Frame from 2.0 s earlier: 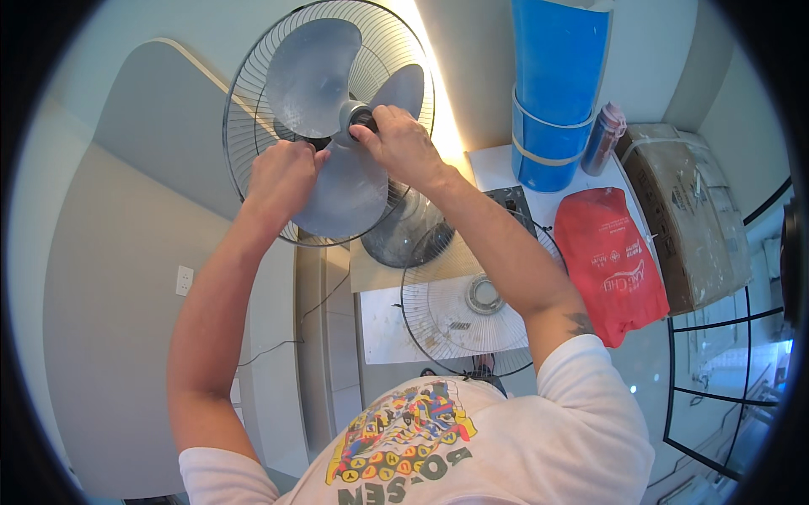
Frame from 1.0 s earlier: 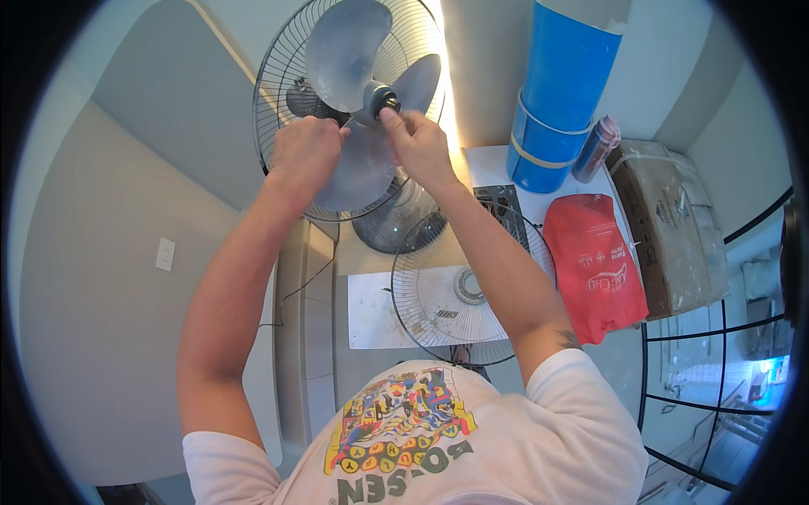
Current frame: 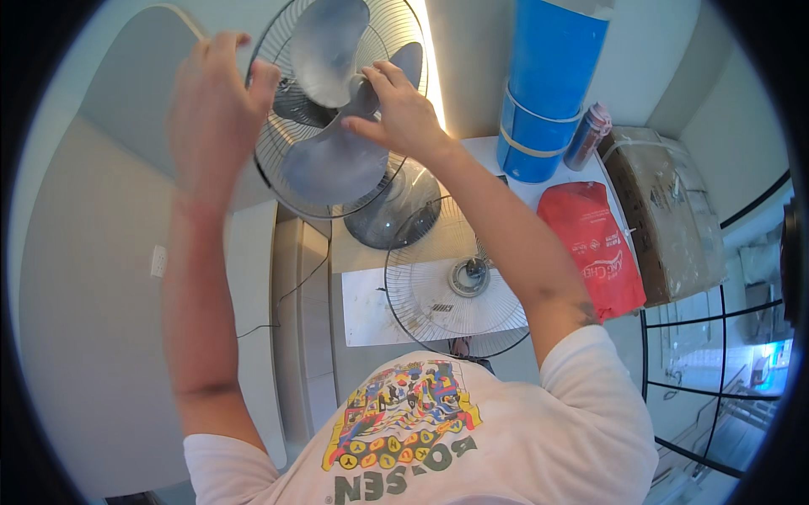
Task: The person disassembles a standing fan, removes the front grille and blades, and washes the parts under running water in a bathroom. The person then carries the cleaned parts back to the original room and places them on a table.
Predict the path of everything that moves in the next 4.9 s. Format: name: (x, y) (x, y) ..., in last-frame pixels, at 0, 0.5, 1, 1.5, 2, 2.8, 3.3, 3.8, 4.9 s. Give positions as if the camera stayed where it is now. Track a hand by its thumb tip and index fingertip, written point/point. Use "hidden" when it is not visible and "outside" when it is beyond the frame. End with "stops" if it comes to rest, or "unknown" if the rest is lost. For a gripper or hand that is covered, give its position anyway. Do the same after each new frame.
gray three-blade fan propeller: (364, 101) (378, 101) (476, 267) (465, 277) (465, 277) (465, 277) (465, 277) (465, 277) (478, 307)
rear wire grille with black mounting ring: (335, 101) (328, 95) (332, 102) (331, 99) (331, 102) (331, 104) (331, 102) (477, 227) (487, 308)
front wire grille with gray center cap: (468, 278) (468, 278) (468, 278) (468, 278) (468, 278) (468, 278) (468, 278) (468, 278) (476, 311)
black grille lock nut: hidden (337, 99) (337, 99) (339, 96) (337, 101) (334, 106) (372, 105) (538, 262) hidden
left hand: (268, 68)/(252, 38) (249, 45)/(261, 18) (260, 46)/(264, 23) (274, 39)/(272, 16) (270, 46)/(273, 17) (266, 54)/(265, 28) (243, 45)/(253, 23) (365, 196)/(370, 176) (384, 312)/(387, 303)
right hand: (354, 126)/(376, 76) (371, 116)/(401, 73) (463, 272)/(475, 244) (329, 92)/(352, 104) (341, 117)/(344, 84) (343, 114)/(342, 82) (369, 117)/(380, 84) (528, 261)/(543, 238) (560, 342)/(568, 336)

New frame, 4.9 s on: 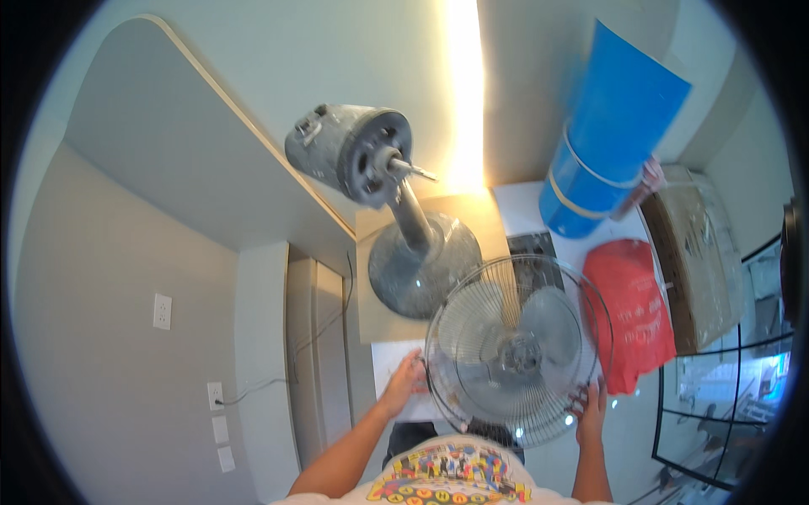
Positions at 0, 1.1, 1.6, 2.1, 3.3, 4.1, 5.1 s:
gray three-blade fan propeller: (516, 356) (514, 363) (525, 382) (525, 402) (470, 410) outside outside
rear wire grille with black mounting ring: (520, 352) (519, 365) (529, 384) (531, 398) (471, 406) outside outside
front wire grille with gray center cap: (512, 359) (510, 366) (522, 382) (521, 406) (468, 412) outside outside
left hand: (420, 365)/(420, 351) (438, 377)/(433, 355) (446, 402)/(448, 376) (453, 412)/(459, 390) (397, 462)/(389, 436) outside outside
right hand: (594, 387)/(599, 378) (588, 406)/(576, 398) (592, 417)/(588, 407) (597, 418)/(594, 415) (565, 403)/(559, 384) outside/(384, 500) outside

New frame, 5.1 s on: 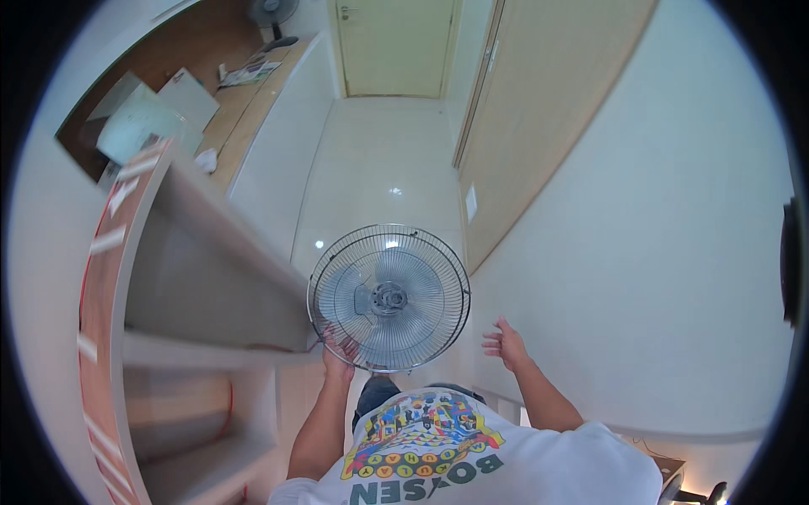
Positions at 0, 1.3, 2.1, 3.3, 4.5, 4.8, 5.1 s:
gray three-blade fan propeller: (388, 298) (406, 114) (519, 120) (532, 108) (507, 116) (510, 110) (510, 110)
rear wire grille with black mounting ring: (389, 298) (407, 105) (524, 112) (536, 102) (509, 112) (516, 100) (516, 100)
front wire grille with gray center cap: (388, 302) (406, 114) (519, 119) (533, 108) (507, 116) (513, 104) (513, 104)
black grille lock nut: hidden hidden hidden (544, 106) (517, 116) (518, 108) (518, 108)
light wooden door: (537, 107) (556, 61) (617, 130) hidden hidden hidden hidden
left hand: (325, 329)/(336, 327) (365, 91)/(369, 100) (488, 103)/(485, 111) (522, 99)/(517, 109) (524, 114)/(521, 119) (521, 105)/(517, 107) (517, 96)/(515, 100)
right hand: (501, 315)/(492, 322) (498, 58)/(503, 57) (545, 111)/(553, 109) (553, 118)/(550, 121) (522, 123)/(521, 128) (532, 81)/(531, 82) (535, 51)/(536, 52)

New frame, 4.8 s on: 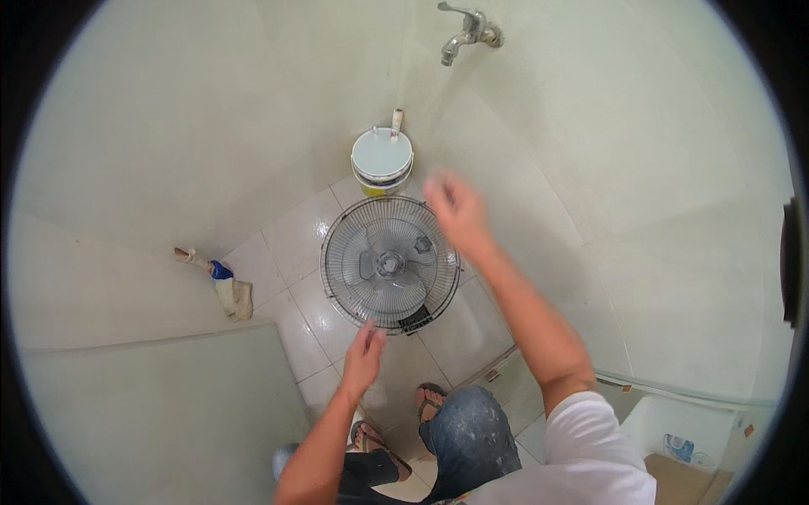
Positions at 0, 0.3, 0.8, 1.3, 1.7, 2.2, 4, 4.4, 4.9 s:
rear wire grille with black mounting ring: (389, 265) (389, 265) (389, 265) (389, 265) (389, 265) (369, 265) (325, 211) (309, 193) (323, 159)
left hand: (381, 333)/(376, 322) (378, 258)/(379, 255) (388, 126)/(398, 130) (388, 110)/(402, 106) (370, 152)/(377, 151) (374, 340)/(371, 323) (243, 232)/(259, 236) (282, 226)/(305, 225) (336, 164)/(325, 153)
right hand: (430, 189)/(434, 182) outside (439, 125)/(423, 129) (419, 105)/(407, 101) (375, 73)/(390, 57) (387, 46)/(393, 32) (398, 194)/(413, 203) (380, 133)/(400, 133) (431, 152)/(422, 158)

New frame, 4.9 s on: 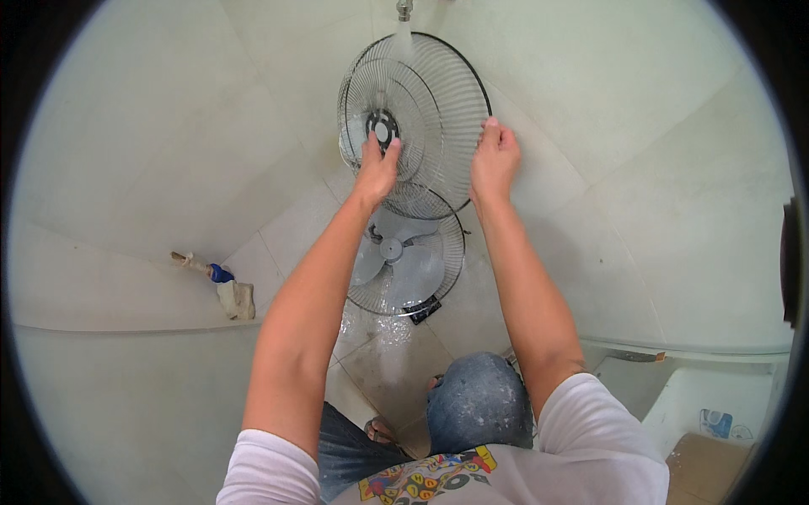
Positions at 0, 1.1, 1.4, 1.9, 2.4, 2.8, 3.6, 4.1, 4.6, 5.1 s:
rear wire grille with black mounting ring: (382, 130) (398, 144) (392, 127) (394, 167) (355, 149) (352, 96) (375, 70) (386, 105) (368, 128) (368, 160)
left hand: (392, 137)/(372, 131) (400, 65)/(368, 57) (392, 95)/(360, 91) (382, 92)/(351, 85) (242, 133)/(248, 156) (255, 206)/(295, 203) (444, 72)/(422, 53) (457, 115)/(431, 78) (408, 192)/(416, 153) (431, 108)/(403, 91)
right hand: (490, 122)/(478, 129) (498, 81)/(487, 97) (519, 162)/(499, 177) (500, 211)/(487, 231) (458, 147)/(443, 150) (416, 103)/(397, 121) (416, 72)/(403, 85) (416, 73)/(402, 87) (467, 151)/(469, 128) (470, 182)/(476, 153)

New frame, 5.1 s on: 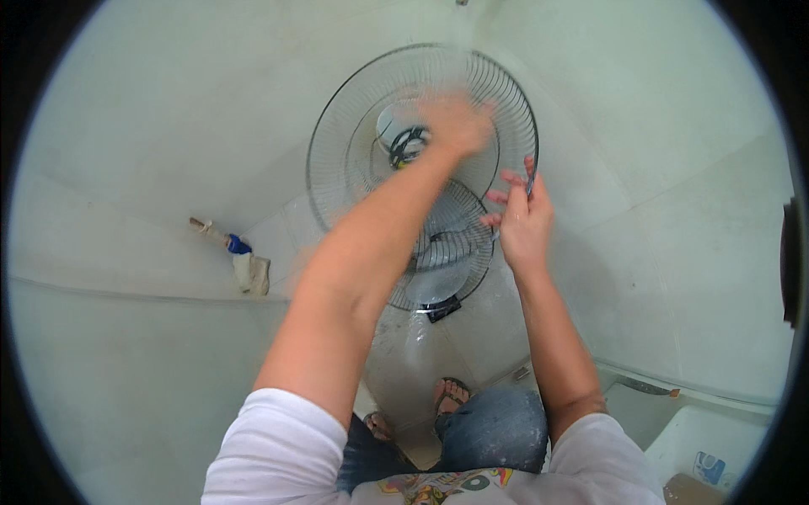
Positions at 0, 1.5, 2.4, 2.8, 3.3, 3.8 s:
rear wire grille with black mounting ring: (411, 148) (443, 97) (367, 119) (417, 114) (416, 116) (387, 126)
left hand: (483, 105)/(454, 83) (457, 139)/(423, 121) (305, 191)/(294, 185) (386, 67)/(393, 71) (314, 150)/(332, 128) (334, 188)/(349, 196)
right hand: (516, 187)/(525, 158) (526, 154)/(541, 132) (465, 83)/(457, 78) (465, 140)/(459, 110) (458, 188)/(480, 160) (505, 110)/(502, 123)

